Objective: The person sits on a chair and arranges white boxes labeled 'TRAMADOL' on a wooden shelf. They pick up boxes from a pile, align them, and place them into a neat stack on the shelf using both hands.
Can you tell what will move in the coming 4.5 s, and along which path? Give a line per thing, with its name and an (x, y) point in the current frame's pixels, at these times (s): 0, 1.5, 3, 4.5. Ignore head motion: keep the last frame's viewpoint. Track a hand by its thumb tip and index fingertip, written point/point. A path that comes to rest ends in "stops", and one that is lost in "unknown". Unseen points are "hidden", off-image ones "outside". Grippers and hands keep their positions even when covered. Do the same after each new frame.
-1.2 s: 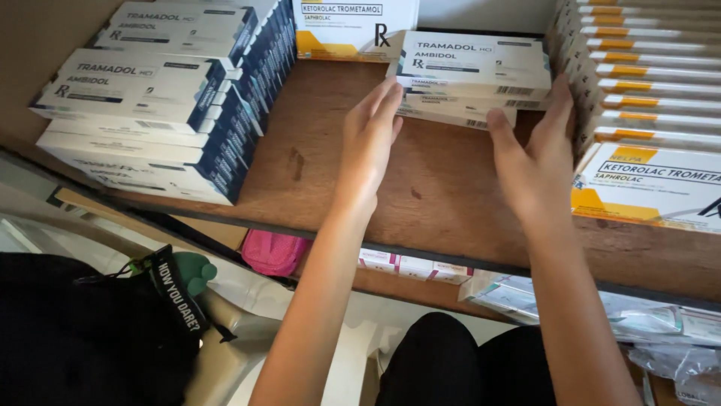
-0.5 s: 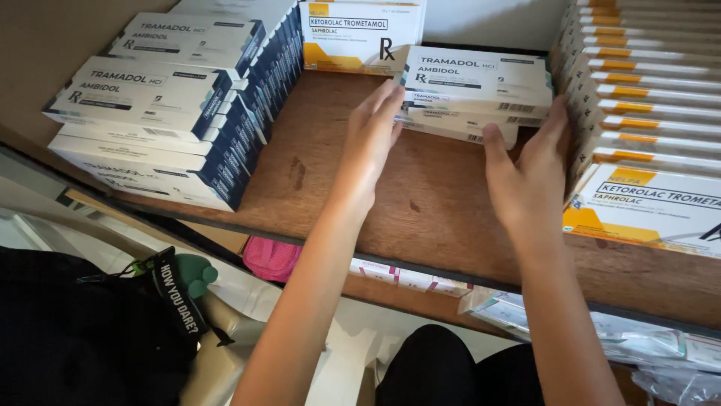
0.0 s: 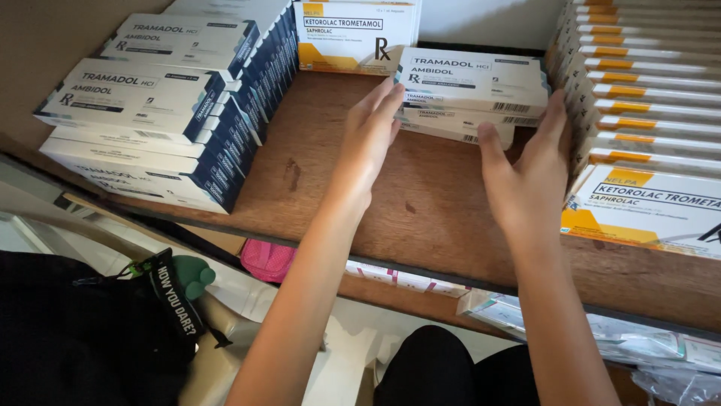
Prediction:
white Tramadol box: (472, 81) (310, 58) (135, 61) (131, 56)
left hand: (398, 88)/(401, 72) (220, 94)/(226, 60) (44, 80)/(57, 60) unknown
right hand: (483, 129)/(561, 94) (358, 144)/(426, 73) (193, 142)/(218, 57) (203, 119)/(265, 50)

